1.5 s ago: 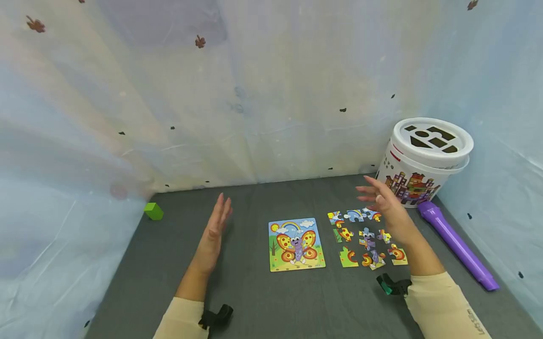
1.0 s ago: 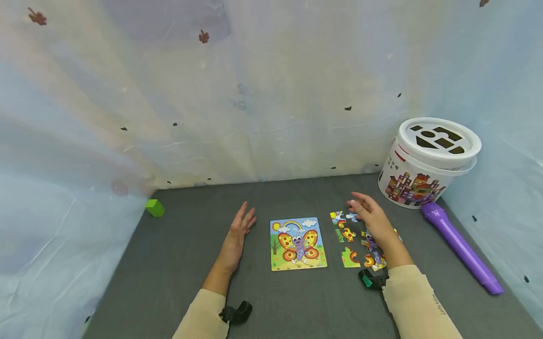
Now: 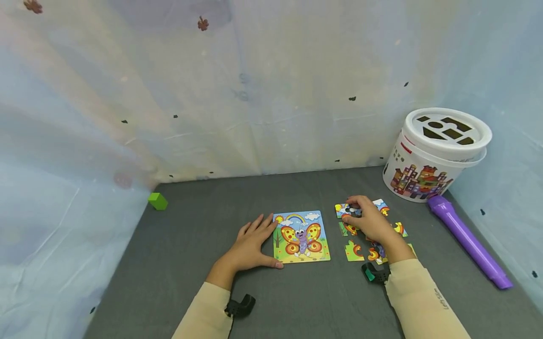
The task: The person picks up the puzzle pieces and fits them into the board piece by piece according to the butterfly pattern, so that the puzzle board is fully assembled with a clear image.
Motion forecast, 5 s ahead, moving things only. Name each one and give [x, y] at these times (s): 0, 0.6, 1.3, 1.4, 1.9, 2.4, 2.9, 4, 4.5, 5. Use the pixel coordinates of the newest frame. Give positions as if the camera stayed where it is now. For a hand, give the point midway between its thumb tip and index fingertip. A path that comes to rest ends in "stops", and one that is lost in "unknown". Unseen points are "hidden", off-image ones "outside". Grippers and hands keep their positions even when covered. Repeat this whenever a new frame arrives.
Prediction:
sun corner puzzle piece: [343, 210] [345, 212] [331, 211] [328, 213] [311, 223] [296, 230] [285, 223] stops
right hand: [341, 209] [346, 207] [333, 206] [330, 207] [313, 219] [297, 226] [290, 219] [279, 239] [276, 239] [281, 230]

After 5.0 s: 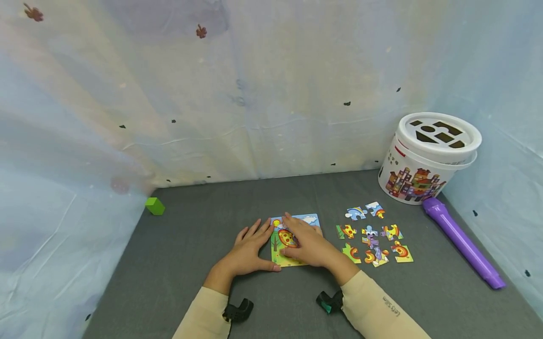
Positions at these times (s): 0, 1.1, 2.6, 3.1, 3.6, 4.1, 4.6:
blue rainbow puzzle piece: [356, 214] [356, 214] [354, 213] [346, 210] [312, 216] [296, 225] [294, 224]
right hand: [278, 233] [371, 182] [359, 212] [348, 202] [316, 210] [302, 220] [299, 221]

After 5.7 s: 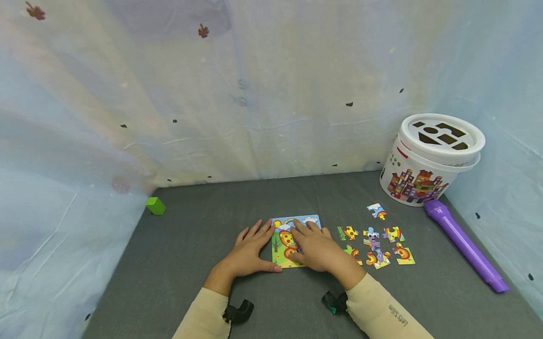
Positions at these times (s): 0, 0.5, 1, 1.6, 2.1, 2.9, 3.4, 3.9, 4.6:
cloud corner puzzle piece: [377, 211] [377, 211] [377, 211] [377, 211] [377, 211] [376, 210] [374, 213] [374, 213] [351, 210]
right hand: [285, 242] [284, 242] [293, 222] [343, 186] [384, 180] [377, 202] [372, 213] [373, 212] [348, 203]

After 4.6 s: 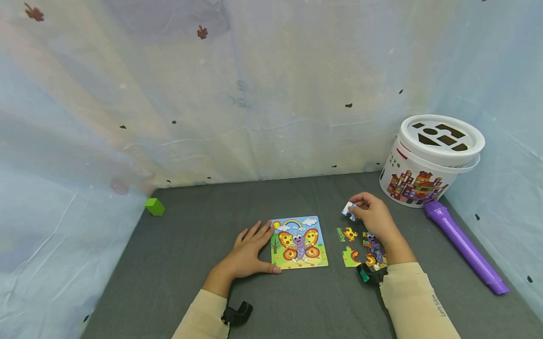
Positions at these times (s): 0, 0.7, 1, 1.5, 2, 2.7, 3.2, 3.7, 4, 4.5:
cloud corner puzzle piece: [350, 211] [323, 216] [313, 223] stops
right hand: [347, 204] [321, 210] [312, 217] [310, 220] [305, 235] [304, 236] [331, 203] [353, 213] [346, 233] [342, 223]

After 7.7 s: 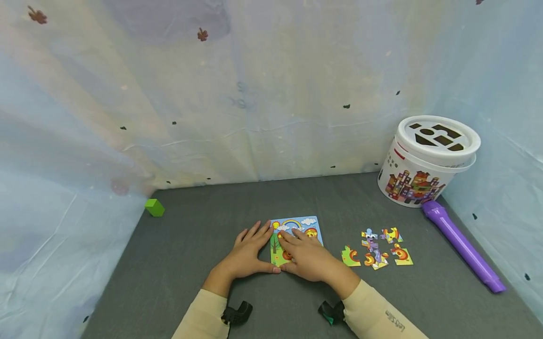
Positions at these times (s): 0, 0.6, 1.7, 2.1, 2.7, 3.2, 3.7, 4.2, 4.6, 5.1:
purple butterfly face puzzle piece: [370, 237] [370, 237] [370, 237] [370, 237] [370, 238] [371, 237] [374, 229] [351, 237] [328, 257] [309, 250]
right hand: [275, 256] [276, 255] [319, 239] [368, 225] [374, 231] [370, 241] [369, 241] [349, 239] [323, 254] [309, 247]

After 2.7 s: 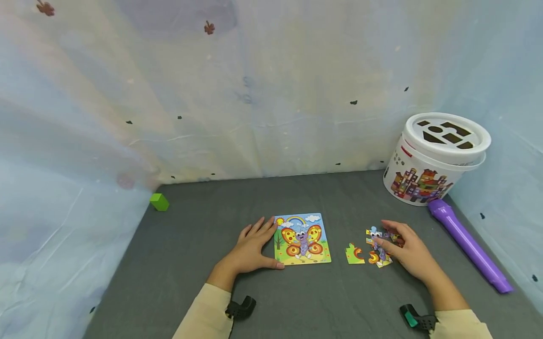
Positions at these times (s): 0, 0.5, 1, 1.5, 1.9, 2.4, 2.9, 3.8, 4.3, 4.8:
purple butterfly face puzzle piece: [375, 235] [377, 235] [379, 227] [356, 234] [333, 254] [313, 247] [304, 237] [302, 234] stops
right hand: [379, 229] [374, 239] [374, 239] [354, 236] [328, 251] [313, 244] [304, 232] [291, 252] [290, 255] [288, 256]

